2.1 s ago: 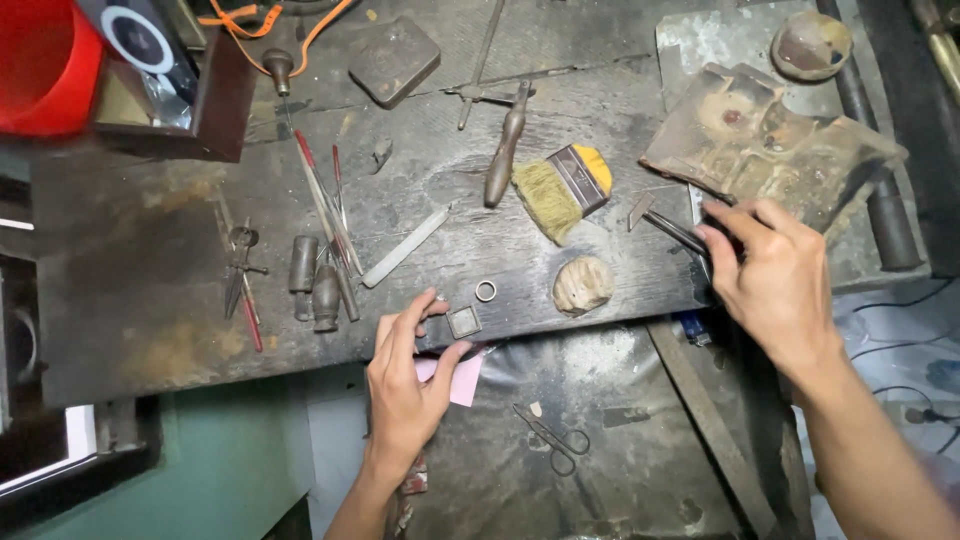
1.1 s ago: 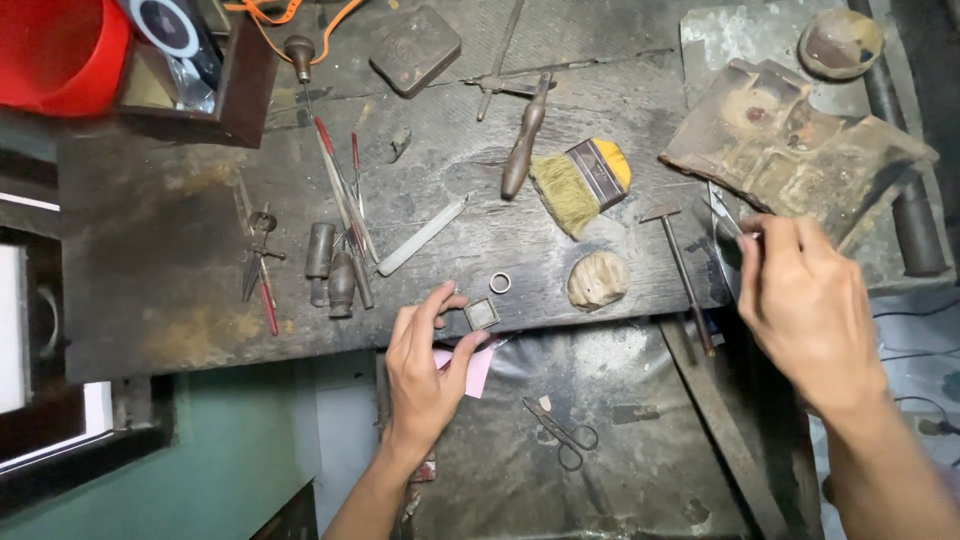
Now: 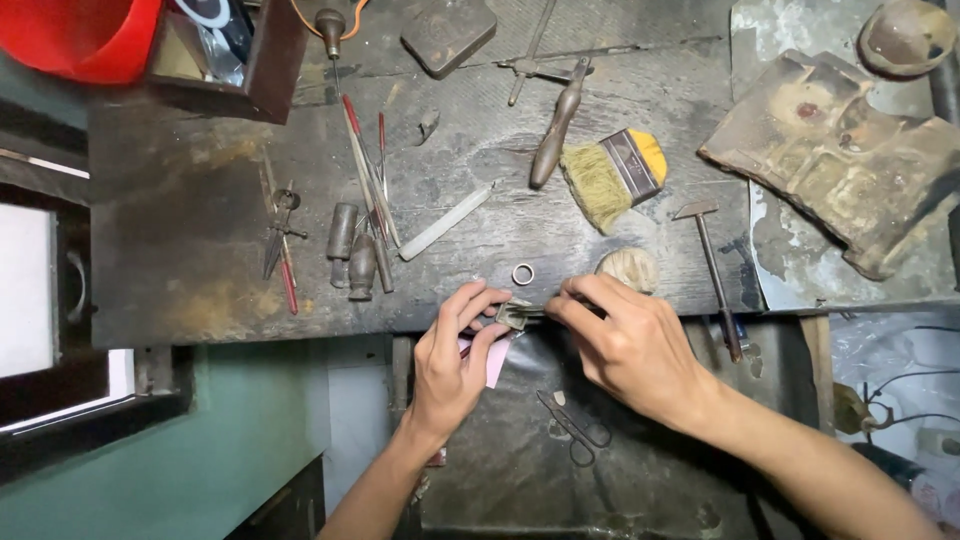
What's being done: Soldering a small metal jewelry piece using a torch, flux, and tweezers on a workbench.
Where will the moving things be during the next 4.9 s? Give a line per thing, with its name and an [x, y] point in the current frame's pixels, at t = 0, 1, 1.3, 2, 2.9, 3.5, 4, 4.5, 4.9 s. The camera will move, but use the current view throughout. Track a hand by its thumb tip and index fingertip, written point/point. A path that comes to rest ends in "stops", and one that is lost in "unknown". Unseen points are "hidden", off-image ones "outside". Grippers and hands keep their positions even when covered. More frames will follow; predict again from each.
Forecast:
right hand: [567, 311]/[559, 315] [555, 327]/[543, 323] [556, 319]/[545, 313] [558, 318]/[546, 314] [550, 317]/[545, 307] [551, 332]/[542, 314] [549, 335]/[546, 311] [544, 332]/[541, 317] [542, 318]/[536, 310]

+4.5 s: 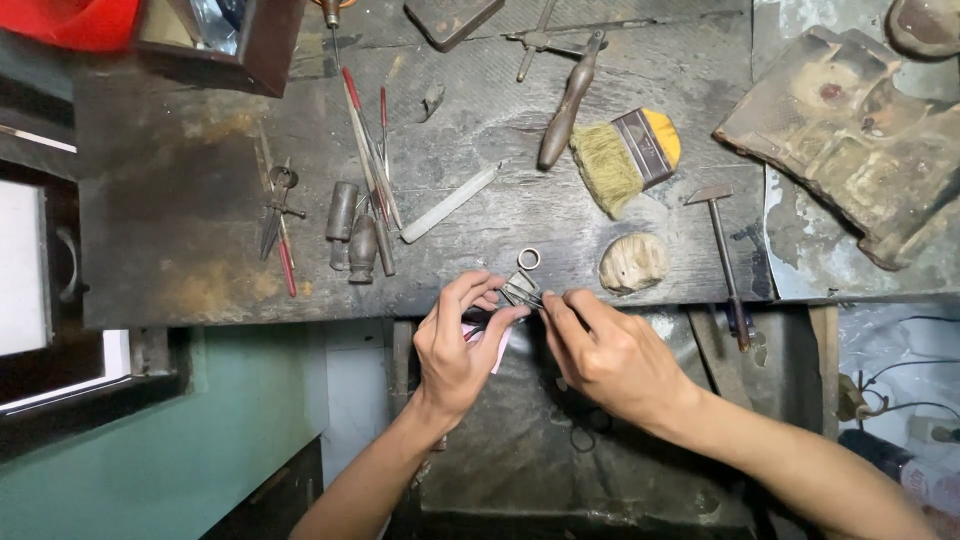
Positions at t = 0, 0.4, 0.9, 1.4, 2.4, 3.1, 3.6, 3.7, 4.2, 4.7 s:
steel tweezers: [533, 301] [539, 295] [546, 295] [596, 293] [625, 320] [623, 318] [651, 315] [651, 317] [625, 321] [627, 324]
wide metal ring: [528, 258] [528, 258] [528, 258] [528, 258] [570, 293] [568, 293] [563, 290] [561, 287] [572, 292] [577, 295]
small square metal tray: [518, 288] [515, 289] [513, 289] [492, 273] hidden hidden hidden hidden [496, 264] [496, 264]
left hand: [526, 301]/[489, 275] [521, 302]/[486, 276] [516, 303]/[484, 278] [514, 281]/[503, 242] [570, 312]/[556, 272] [567, 310]/[556, 273] [563, 311]/[553, 270] [562, 306]/[551, 267] [569, 310]/[566, 271] [573, 312]/[569, 273]
right hand: [551, 319]/[549, 303] [550, 304]/[543, 296] [554, 299]/[545, 293] [603, 302]/[594, 291] [648, 332]/[649, 317] [643, 333]/[646, 320] [664, 325]/[668, 309] [660, 327]/[662, 314] [645, 336]/[646, 326] [645, 338]/[645, 327]

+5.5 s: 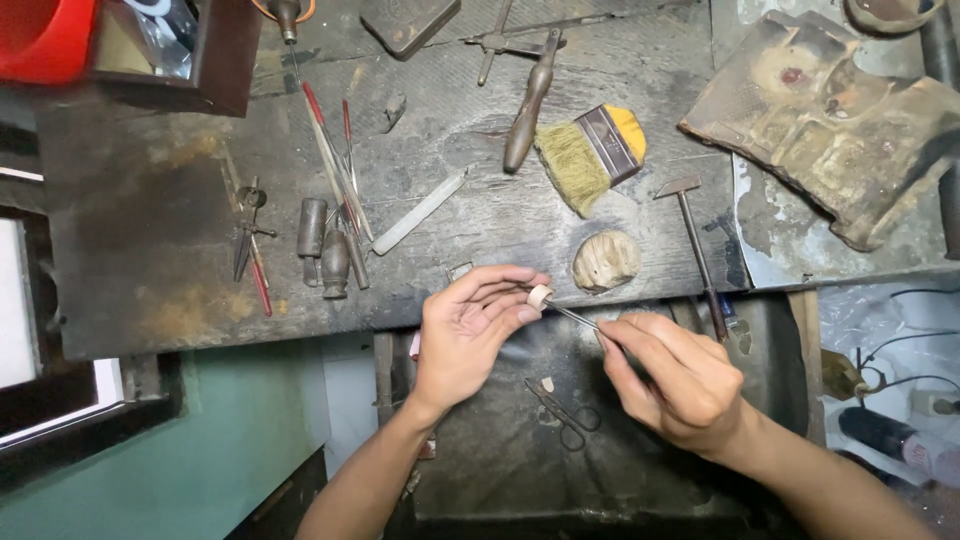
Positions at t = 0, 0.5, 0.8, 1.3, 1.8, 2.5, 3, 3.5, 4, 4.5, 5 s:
steel tweezers: [590, 322] [569, 312] [558, 312] [584, 311] [577, 316] [563, 302] [557, 297] [567, 306] [568, 311] [599, 289] [521, 220]
wide metal ring: [540, 297] [482, 259] [483, 261] [512, 282] [528, 291] [486, 262] [495, 267] [516, 280] [521, 283] [517, 281] [527, 291]
left hand: [539, 314]/[531, 275] [483, 271]/[467, 238] [485, 274]/[467, 242] [512, 295]/[503, 263] [525, 307]/[519, 273] [483, 274]/[471, 242] [493, 279]/[481, 246] [509, 289]/[507, 257] [514, 294]/[513, 263] [511, 292]/[507, 259] [534, 302]/[508, 267]
right hand: [609, 339]/[609, 323] [573, 318]/[570, 316] [562, 324]/[560, 319] [598, 329]/[597, 316] [588, 334]/[589, 320] [570, 313]/[567, 306] [564, 309]/[558, 304] [577, 317]/[574, 320] [575, 320]/[571, 319] [606, 307]/[608, 302] [553, 214]/[539, 212]

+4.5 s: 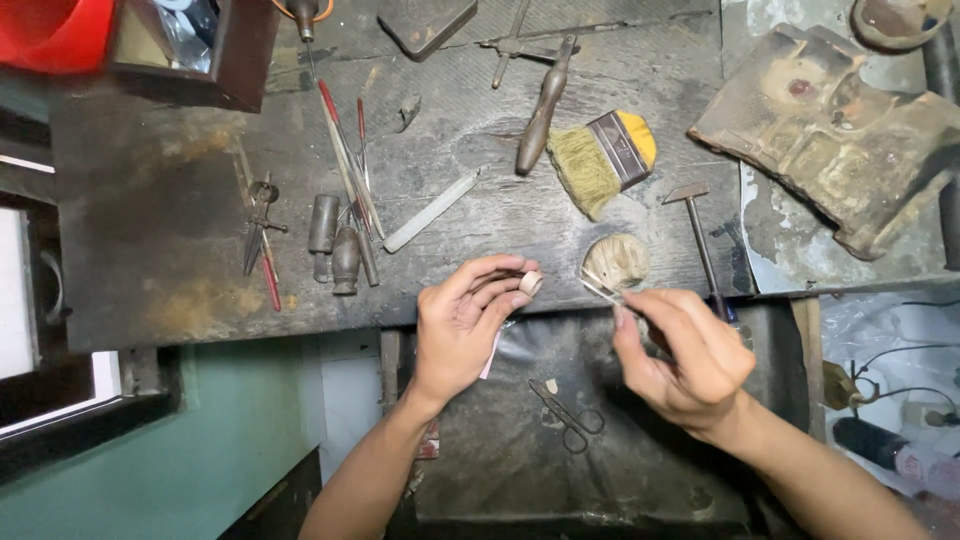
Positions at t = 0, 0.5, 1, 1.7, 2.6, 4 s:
steel tweezers: [609, 293] [534, 222] stops
wide metal ring: [531, 282] [542, 290] [697, 284] [815, 259] [880, 225] [880, 223]
left hand: [524, 293]/[522, 259] [549, 302]/[525, 267] [698, 302]/[693, 276] [804, 299]/[811, 268] [671, 390]/[676, 361] [631, 402]/[677, 389]
right hand: [620, 310]/[622, 305] [571, 216]/[558, 214] [715, 298]/[715, 291] [842, 273]/[850, 264] [896, 238]/[907, 229] [774, 421]/[774, 398]

